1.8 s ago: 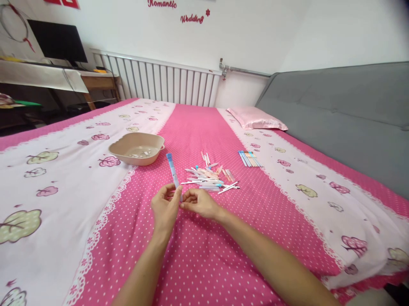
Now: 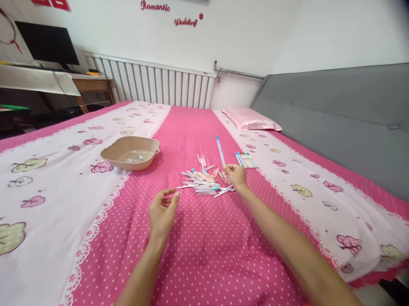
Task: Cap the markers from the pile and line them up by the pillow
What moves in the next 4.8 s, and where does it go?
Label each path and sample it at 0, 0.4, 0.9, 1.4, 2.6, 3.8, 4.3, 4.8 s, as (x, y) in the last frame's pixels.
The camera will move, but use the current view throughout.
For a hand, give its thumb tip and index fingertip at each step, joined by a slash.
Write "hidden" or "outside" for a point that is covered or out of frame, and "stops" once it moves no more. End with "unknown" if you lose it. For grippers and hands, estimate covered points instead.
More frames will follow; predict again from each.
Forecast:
blue-capped marker: (221, 153) (235, 160) stops
right hand: (225, 165)/(223, 168) (238, 170)/(238, 172) (239, 170)/(242, 171) (239, 168)/(242, 170) (241, 167)/(243, 168) (214, 179)/(208, 176) (214, 184)/(209, 183) (192, 190)/(188, 185)

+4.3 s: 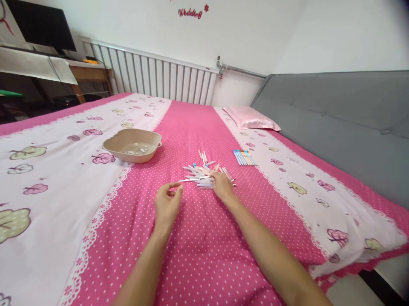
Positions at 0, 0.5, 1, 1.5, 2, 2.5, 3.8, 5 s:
white ink refill: (188, 180) (187, 181) (191, 182) (226, 163) (219, 174) (211, 181) (198, 175) (209, 167)
pale lavender marker grip section: hidden hidden hidden hidden hidden hidden (182, 188) (200, 193)
left hand: (184, 186)/(180, 185) (182, 186)/(178, 185) (182, 185)/(178, 185) (183, 186)/(179, 185) (183, 186)/(179, 185) (182, 186)/(179, 185) (186, 186)/(186, 185) (203, 199)/(201, 203)
right hand: (214, 179)/(210, 177) (193, 184)/(189, 179) (194, 177)/(191, 176) (230, 168)/(226, 167) (218, 183)/(217, 180) (214, 186)/(213, 185) (196, 180)/(193, 182) (205, 172)/(217, 150)

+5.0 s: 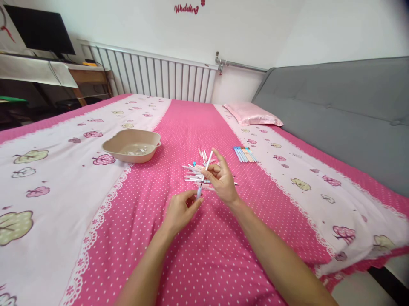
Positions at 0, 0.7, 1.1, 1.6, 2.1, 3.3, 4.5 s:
white ink refill: (207, 166) (203, 169) (196, 176) (190, 177) (186, 177) (186, 177) (193, 180)
pale lavender marker grip section: (199, 192) (198, 191) (195, 189) (190, 187) (186, 187) (186, 187) (192, 188)
turquoise marker barrel: (211, 181) (211, 181) (211, 181) (211, 181) (211, 181) (208, 181) (207, 167)
left hand: (202, 198)/(201, 202) (201, 197)/(199, 202) (198, 194)/(198, 197) (194, 191)/(194, 191) (190, 189)/(190, 188) (190, 189)/(190, 190) (195, 192)/(195, 195)
right hand: (203, 171)/(215, 148) (199, 176)/(205, 155) (196, 180)/(195, 167) (218, 167)/(216, 162) (218, 183)/(214, 179) (204, 183)/(203, 182) (206, 169)/(203, 162)

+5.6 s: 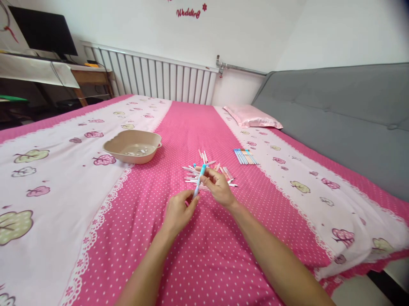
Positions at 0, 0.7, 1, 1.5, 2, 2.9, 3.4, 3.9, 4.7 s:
right hand: (200, 177)/(194, 168) (198, 179)/(193, 170) (198, 180)/(192, 171) (196, 184)/(191, 173) (196, 185)/(191, 171) (196, 185)/(194, 173) stops

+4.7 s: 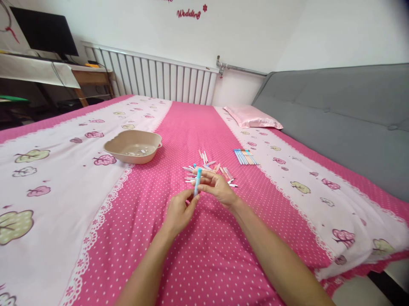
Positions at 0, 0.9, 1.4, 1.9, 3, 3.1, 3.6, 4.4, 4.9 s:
pale lavender marker grip section: (196, 192) (196, 192) (197, 193) (197, 192) (197, 192) (197, 192) (197, 193) (195, 192) (187, 188)
turquoise marker barrel: (198, 178) (199, 178) (199, 178) (199, 178) (200, 179) (200, 179) (200, 180) (198, 179) (188, 174)
left hand: (198, 196)/(200, 200) (199, 196)/(201, 198) (199, 197)/(200, 202) (199, 196)/(201, 200) (199, 197)/(200, 201) (200, 197)/(200, 201) (200, 197)/(200, 203) (198, 196)/(198, 202) (192, 191)/(192, 195)

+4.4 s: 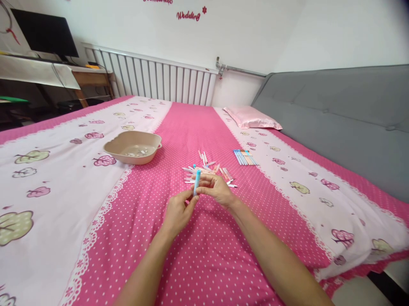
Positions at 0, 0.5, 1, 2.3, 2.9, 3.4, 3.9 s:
pale lavender marker grip section: (195, 192) (187, 189) (186, 188) (186, 188) (193, 192) stops
turquoise marker barrel: (197, 179) (188, 175) (187, 175) (187, 174) (196, 179) (202, 182) (201, 179)
small turquoise cap: (194, 166) (194, 166) (194, 166) (200, 161) (212, 165) (211, 169) (206, 171)
left hand: (197, 196)/(198, 202) (191, 191)/(191, 195) (190, 191)/(191, 195) (190, 191)/(191, 195) (196, 195)/(195, 197) stops
right hand: (196, 191)/(192, 179) (202, 185)/(198, 177) (200, 173)/(196, 168) (201, 161)/(199, 159) (213, 169)/(211, 164) (212, 173)/(208, 166) (211, 175)/(203, 168)

